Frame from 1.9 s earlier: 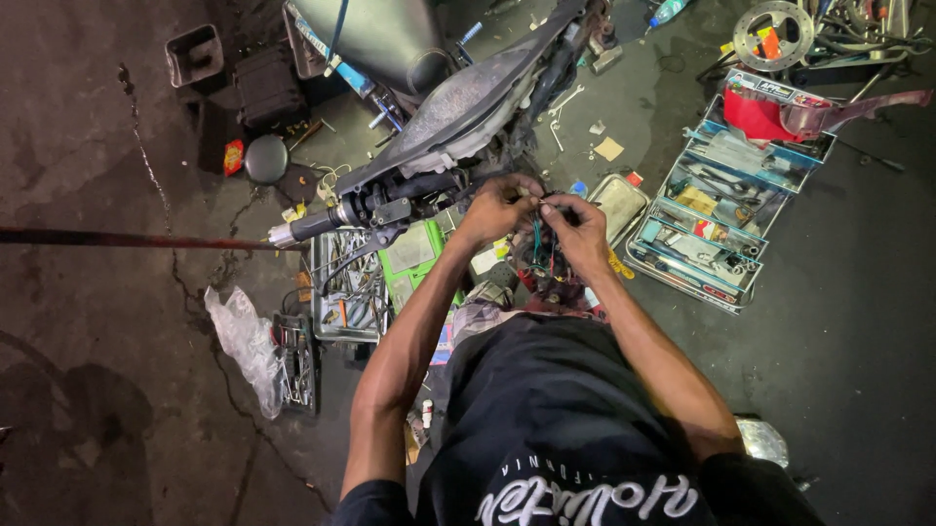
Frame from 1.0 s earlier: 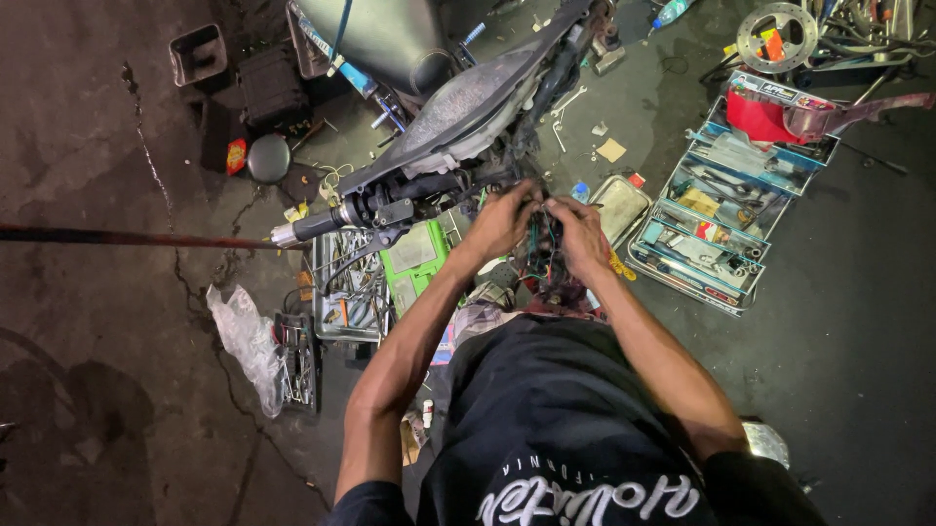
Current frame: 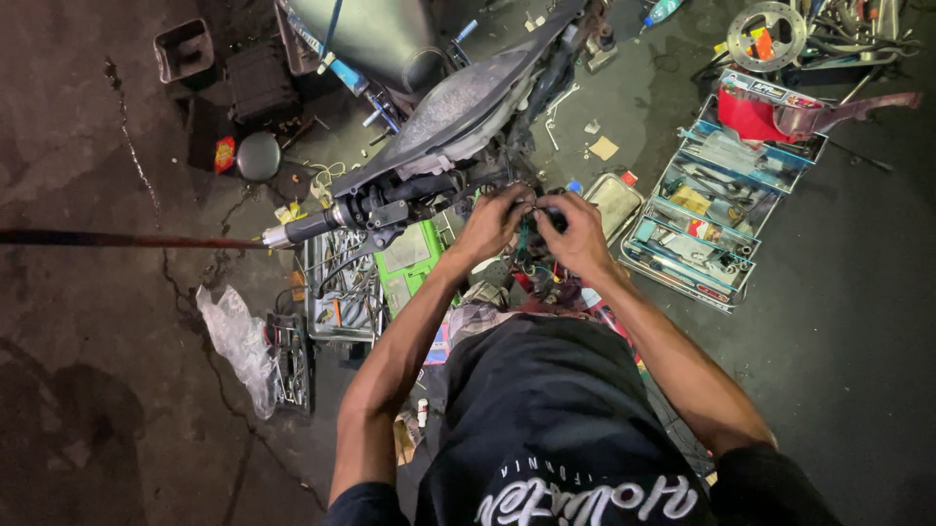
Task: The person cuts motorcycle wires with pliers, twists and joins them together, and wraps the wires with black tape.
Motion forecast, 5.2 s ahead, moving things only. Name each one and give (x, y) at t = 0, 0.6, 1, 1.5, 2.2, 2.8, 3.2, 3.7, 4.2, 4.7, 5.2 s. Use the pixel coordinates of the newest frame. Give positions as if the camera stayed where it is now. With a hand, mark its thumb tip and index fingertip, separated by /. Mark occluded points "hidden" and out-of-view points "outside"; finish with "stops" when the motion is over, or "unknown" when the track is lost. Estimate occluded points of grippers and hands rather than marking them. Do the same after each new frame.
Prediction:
black electrical tape roll: (554, 221) (547, 225) (548, 221) (551, 224) hidden hidden hidden (541, 227) (524, 227) (537, 207) (529, 205)
left hand: (532, 208)/(534, 203) (521, 206)/(527, 203) (528, 210)/(532, 205) (528, 205)/(532, 200) (529, 198)/(530, 179) (533, 201)/(527, 181) (521, 204)/(515, 173) (510, 227)/(499, 180) (502, 215)/(500, 230) (512, 209)/(509, 204) (513, 222)/(502, 211)
right hand: (536, 216)/(535, 203) (530, 212)/(530, 209) (531, 218)/(530, 211) (537, 207)/(532, 207) (535, 207)/(535, 203) (536, 209)/(536, 207) (538, 215)/(534, 206) (525, 211)/(525, 211) (514, 209)/(515, 208) (536, 215)/(525, 193) (516, 210)/(508, 203)

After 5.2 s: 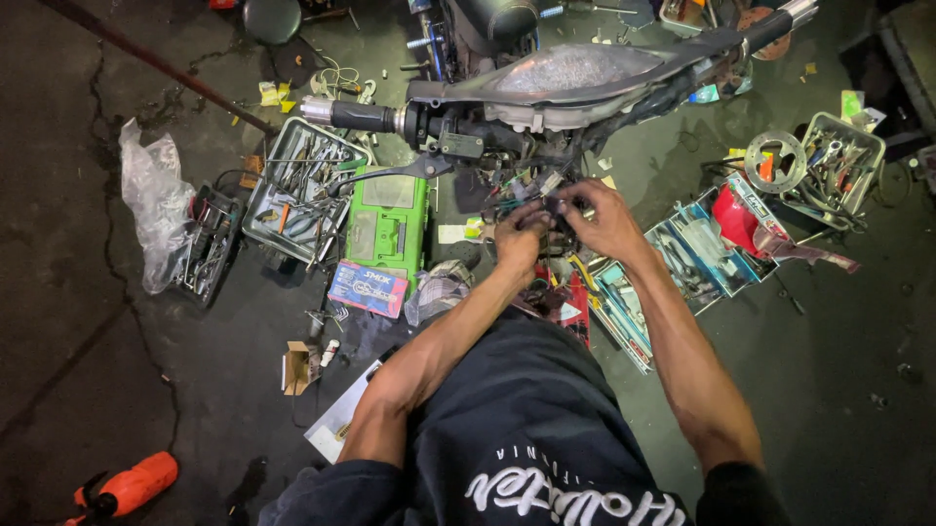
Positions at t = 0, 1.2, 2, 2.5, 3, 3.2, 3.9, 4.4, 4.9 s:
black electrical tape roll: (578, 209) (572, 219) (570, 201) (575, 207) (567, 211) (571, 211) (539, 208) (569, 218) (575, 207)
left hand: (549, 218)/(540, 202) (563, 214)/(551, 216) (553, 224)/(546, 214) (570, 207)/(565, 209) (554, 201)/(550, 204) (552, 209)/(556, 209) (535, 233)/(506, 237) (537, 220)/(539, 214) (556, 205)/(552, 210)

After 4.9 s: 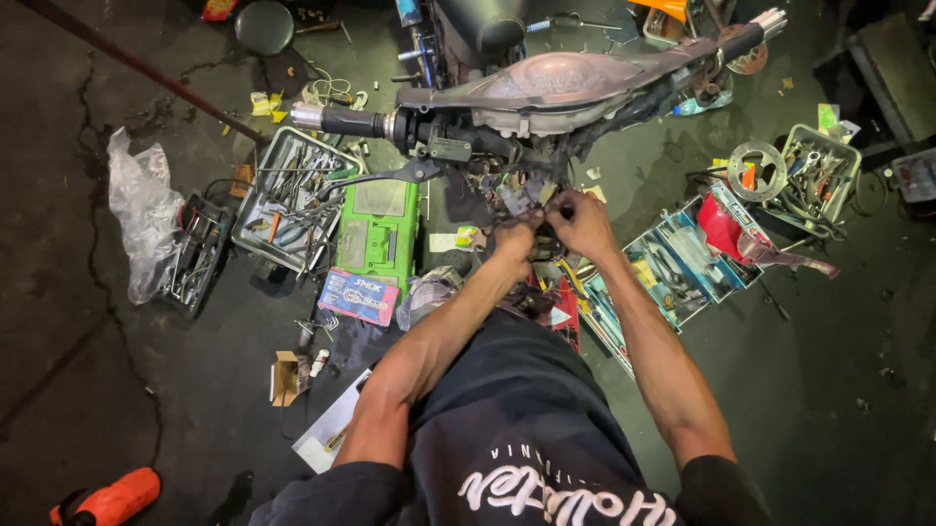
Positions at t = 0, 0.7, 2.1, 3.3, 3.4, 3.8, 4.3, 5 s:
black electrical tape roll: (565, 210) (521, 225) (553, 226) (516, 224) (514, 226) (519, 206) (527, 212) (554, 226)
left hand: (546, 209)/(542, 214) (542, 228)/(537, 229) (547, 208)/(544, 211) (537, 222)/(509, 223) (545, 220)/(506, 223) (533, 232)/(505, 223) (533, 233)/(522, 213) (527, 220)/(526, 221)
right hand: (544, 219)/(547, 214) (540, 210)/(538, 212) (551, 206)/(548, 220) (539, 213)/(534, 210) (537, 214)/(535, 209) (537, 216)/(537, 209) (553, 214)/(557, 200) (569, 209)/(567, 211)

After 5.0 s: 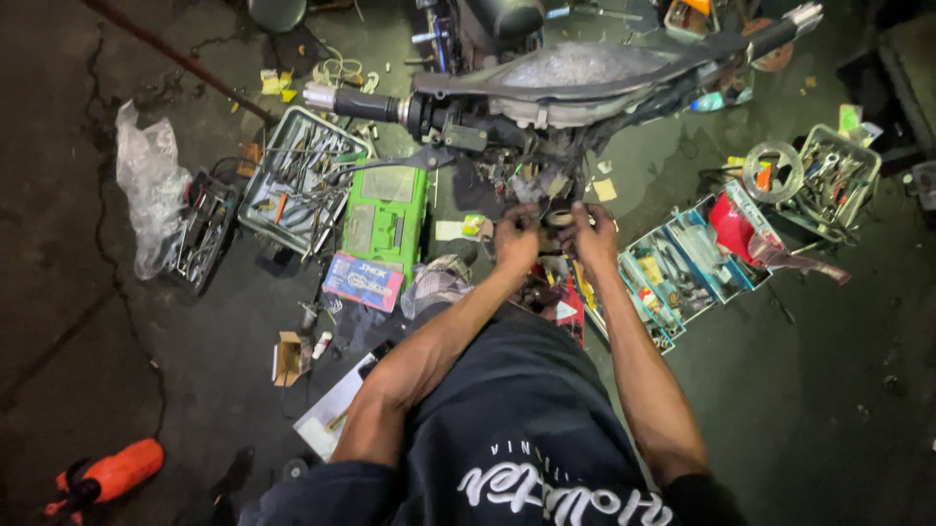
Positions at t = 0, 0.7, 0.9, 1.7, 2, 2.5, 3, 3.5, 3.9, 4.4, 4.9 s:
black electrical tape roll: (562, 219) (564, 201) (571, 203) (548, 229) (516, 221) (527, 197) (538, 208) (567, 222) (568, 211) (570, 212) (555, 213)
bundle of green and black motorcycle wires: (541, 225) (549, 209) (550, 208) (547, 217) (542, 220) (544, 226) (529, 224) (548, 228) (548, 220) (541, 215) (531, 216)
left hand: (533, 212)/(533, 213) (549, 198)/(545, 205) (552, 200)/(545, 209) (543, 217)/(546, 203) (543, 213)/(499, 208) (535, 221)/(511, 206) (521, 215)/(512, 201) (555, 210)/(547, 211) (547, 203)/(540, 206) (546, 217)/(537, 201) (527, 209)/(526, 203)
right hand: (577, 203)/(575, 204) (552, 195)/(556, 207) (551, 194)/(555, 203) (542, 207)/(538, 205) (541, 209)/(542, 200) (568, 201)/(560, 191) (534, 221)/(532, 198) (561, 214)/(565, 207) (553, 208)/(552, 200) (554, 209)/(550, 194) (544, 211)/(546, 199)

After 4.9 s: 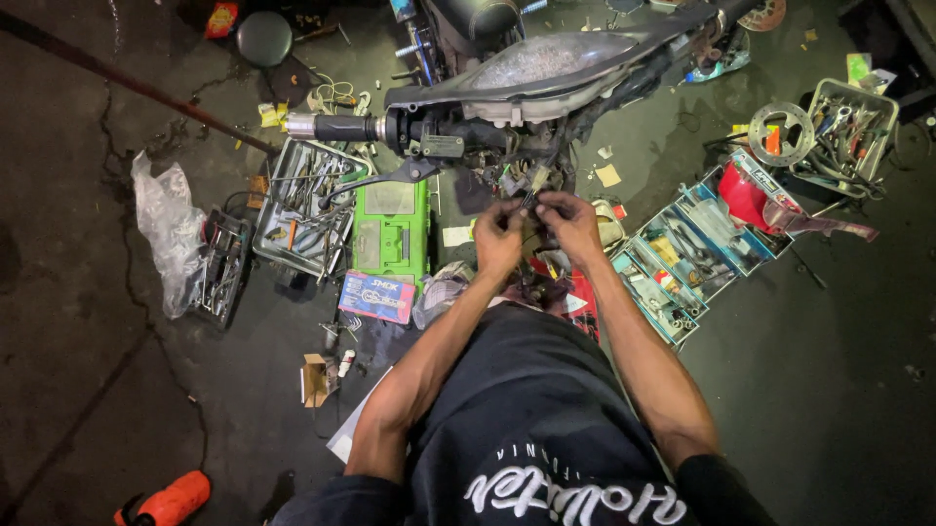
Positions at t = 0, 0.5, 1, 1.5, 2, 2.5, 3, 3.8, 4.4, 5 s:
black electrical tape roll: (550, 210) (544, 197) (548, 210) (538, 213) (518, 197) (518, 225) (517, 197) (528, 223) (521, 229) (521, 217)
left hand: (521, 209)/(520, 204) (525, 208)/(520, 208) (523, 215)/(521, 209) (526, 213)/(524, 210) (525, 197)/(519, 201) (549, 225)/(532, 212) (535, 207)/(531, 209) (550, 226)/(513, 198) (529, 200)/(529, 212) (543, 225)/(515, 200)
right hand: (538, 210)/(539, 198) (529, 203)/(530, 188) (521, 195)/(526, 210) (530, 209)/(532, 201) (527, 193)/(530, 193) (529, 187)/(536, 195) (532, 191)/(540, 202) stops

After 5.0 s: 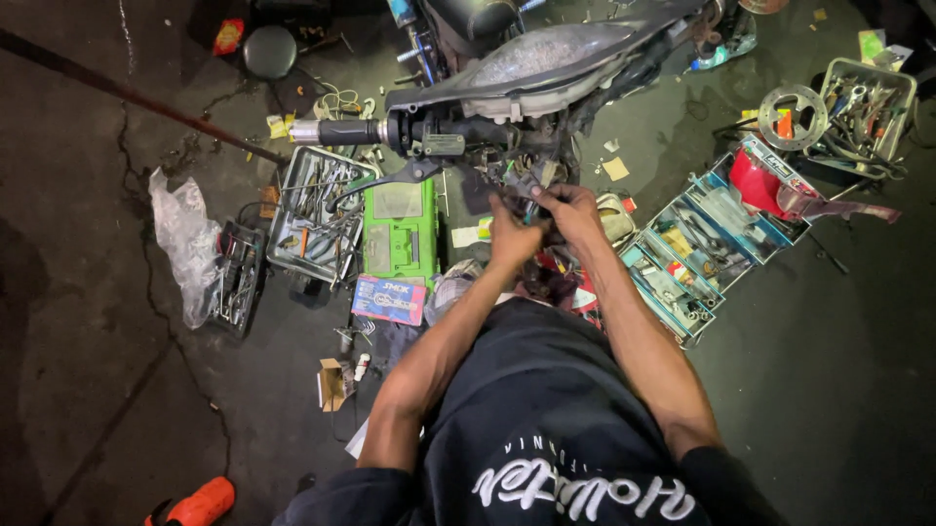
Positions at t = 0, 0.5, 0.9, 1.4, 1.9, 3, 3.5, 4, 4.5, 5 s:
black electrical tape roll: (525, 213) (521, 215) (542, 215) (555, 223) (508, 291) hidden hidden hidden (523, 256) (515, 253)
bundle of green and black motorcycle wires: (531, 212) (536, 221) (539, 234) (537, 227) (543, 232) (541, 241) (555, 238) stops
left hand: (547, 220)/(519, 197) (513, 207)/(525, 212) (551, 211)/(542, 210) (547, 205)/(542, 210) (542, 224)/(531, 212) (554, 210)/(544, 209) (597, 394)/(630, 358) (613, 381)/(617, 361) (554, 271)/(542, 241) (536, 255)/(531, 239)
right hand: (533, 192)/(537, 200) (528, 198)/(538, 209) (552, 214)/(557, 204) (551, 231)/(554, 231) (491, 323)/(482, 309) (536, 246)/(538, 252) (566, 240)/(603, 222) (574, 238)/(564, 252) (552, 252)/(556, 242) (559, 250)/(563, 246)

